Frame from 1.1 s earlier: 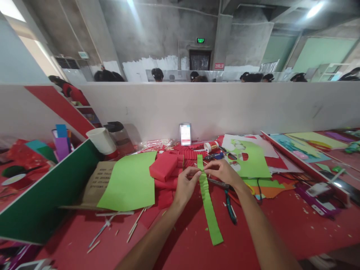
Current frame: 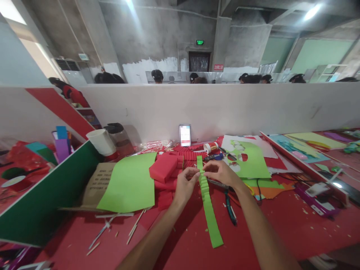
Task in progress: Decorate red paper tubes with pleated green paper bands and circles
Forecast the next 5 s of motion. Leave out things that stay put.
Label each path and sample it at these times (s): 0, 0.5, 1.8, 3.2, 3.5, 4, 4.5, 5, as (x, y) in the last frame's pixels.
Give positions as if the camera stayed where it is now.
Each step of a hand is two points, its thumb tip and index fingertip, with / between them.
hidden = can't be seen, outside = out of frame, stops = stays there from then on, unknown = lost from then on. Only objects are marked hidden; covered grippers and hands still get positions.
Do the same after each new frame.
blue hot glue gun: (215, 157) (215, 157) (215, 157) (215, 157) (215, 155) (214, 156) (223, 156) (233, 146)
green paper sheet with circle cutouts: (250, 160) (250, 160) (250, 160) (250, 160) (250, 160) (243, 150) (244, 150) (254, 148)
left hand: (202, 174)/(200, 173) (201, 173)/(200, 174) (199, 183)/(199, 178) (200, 178)/(202, 171) (200, 178)/(199, 170) (201, 165)/(200, 162) (200, 148)/(200, 154) (200, 150)/(202, 153)
right hand: (204, 175)/(202, 172) (204, 173)/(202, 173) (203, 169)/(202, 168) (221, 164)/(222, 159) (222, 163)/(222, 159) (222, 163)/(221, 159) (229, 162)/(227, 159) (236, 156)/(235, 151)

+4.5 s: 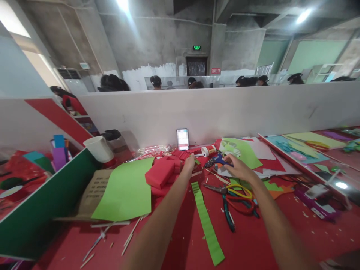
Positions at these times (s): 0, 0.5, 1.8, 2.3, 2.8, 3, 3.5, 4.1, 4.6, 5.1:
short pleated green paper piece: (196, 161) (197, 161) (193, 167) (193, 170) stops
blue hot glue gun: (218, 160) (226, 150) (218, 166) (217, 170) (214, 172) (213, 172) (213, 173) (213, 172) (215, 172) (212, 173)
green paper sheet with circle cutouts: (241, 153) (250, 151) (240, 153) stops
left hand: (196, 152)/(197, 158) (197, 154)/(199, 157) (195, 175)/(196, 170) stops
right hand: (226, 166)/(224, 162) (233, 159)/(232, 154) (218, 171)/(218, 173) (214, 176)/(222, 180) (213, 177)/(219, 180) (212, 177)/(218, 180) (211, 177)/(218, 180) (211, 178)/(219, 180) (214, 176)/(220, 178) (211, 178)/(218, 179)

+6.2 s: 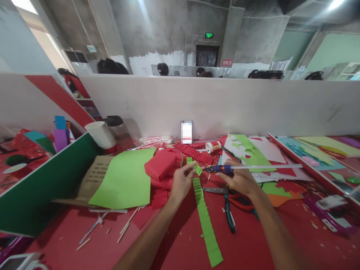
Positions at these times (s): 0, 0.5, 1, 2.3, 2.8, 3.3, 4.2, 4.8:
blue hot glue gun: (221, 170) (217, 173) (226, 168) (221, 151) (215, 153) (206, 156) stops
left hand: (196, 170)/(197, 163) (196, 170)/(197, 163) (196, 170)/(197, 163) (191, 168)/(195, 161) (189, 169)/(194, 161) (188, 169)/(193, 161) stops
right hand: (217, 173)/(224, 175) (213, 177)/(219, 178) (222, 172)/(228, 176) (225, 158)/(228, 157) (215, 161)/(221, 160) (208, 164)/(211, 155) (198, 182)/(197, 180) (199, 178)/(198, 179)

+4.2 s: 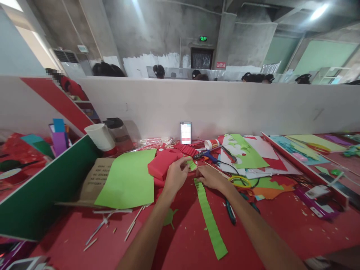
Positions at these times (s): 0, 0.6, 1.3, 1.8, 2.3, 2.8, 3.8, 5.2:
long pleated green paper strip: (209, 218) (209, 217) (206, 208) (206, 209) (207, 209) (207, 206) (208, 200) (212, 196)
left hand: (188, 166)/(192, 159) (188, 165)/(191, 159) (194, 168)/(197, 163) (194, 169)/(197, 164) (195, 169)/(198, 165) (195, 169)/(197, 165) (200, 170)/(200, 160) (201, 168)/(200, 163)
right hand: (199, 180)/(197, 178) (200, 175)/(200, 177) (201, 172)/(199, 171) (201, 173)/(199, 171) (200, 174)/(199, 170) (199, 174)/(196, 171) (201, 170)/(202, 170) (201, 170)/(200, 164)

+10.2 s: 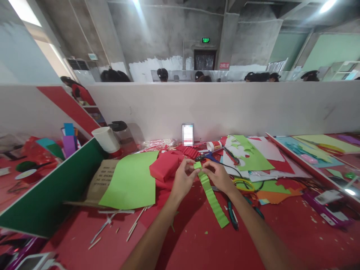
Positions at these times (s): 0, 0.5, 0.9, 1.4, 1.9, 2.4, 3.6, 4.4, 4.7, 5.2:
long pleated green paper strip: (211, 197) (209, 195) (210, 194) (212, 203) (206, 206) (196, 212) (178, 170) (179, 173) (180, 177) (178, 178)
short pleated green paper piece: (197, 165) (194, 164) (191, 157) (195, 166) (192, 168) (195, 163) (180, 144) (183, 147) (183, 145) (181, 147)
left hand: (200, 170)/(195, 165) (196, 166)/(194, 162) (190, 163)/(189, 157) (189, 162)/(189, 157) (193, 168)/(196, 157) (196, 178)/(193, 158) (178, 195)/(178, 189) (177, 193)/(176, 187) (153, 183)/(153, 174) (158, 180)/(149, 157)
right hand: (203, 169)/(202, 170) (202, 177)/(200, 169) (202, 181)/(200, 173) (203, 174)/(201, 164) (202, 190)/(192, 174) (194, 165)/(190, 163) (177, 148)/(177, 145) (182, 155)/(183, 145) (183, 153)/(182, 149) (171, 183)/(181, 158)

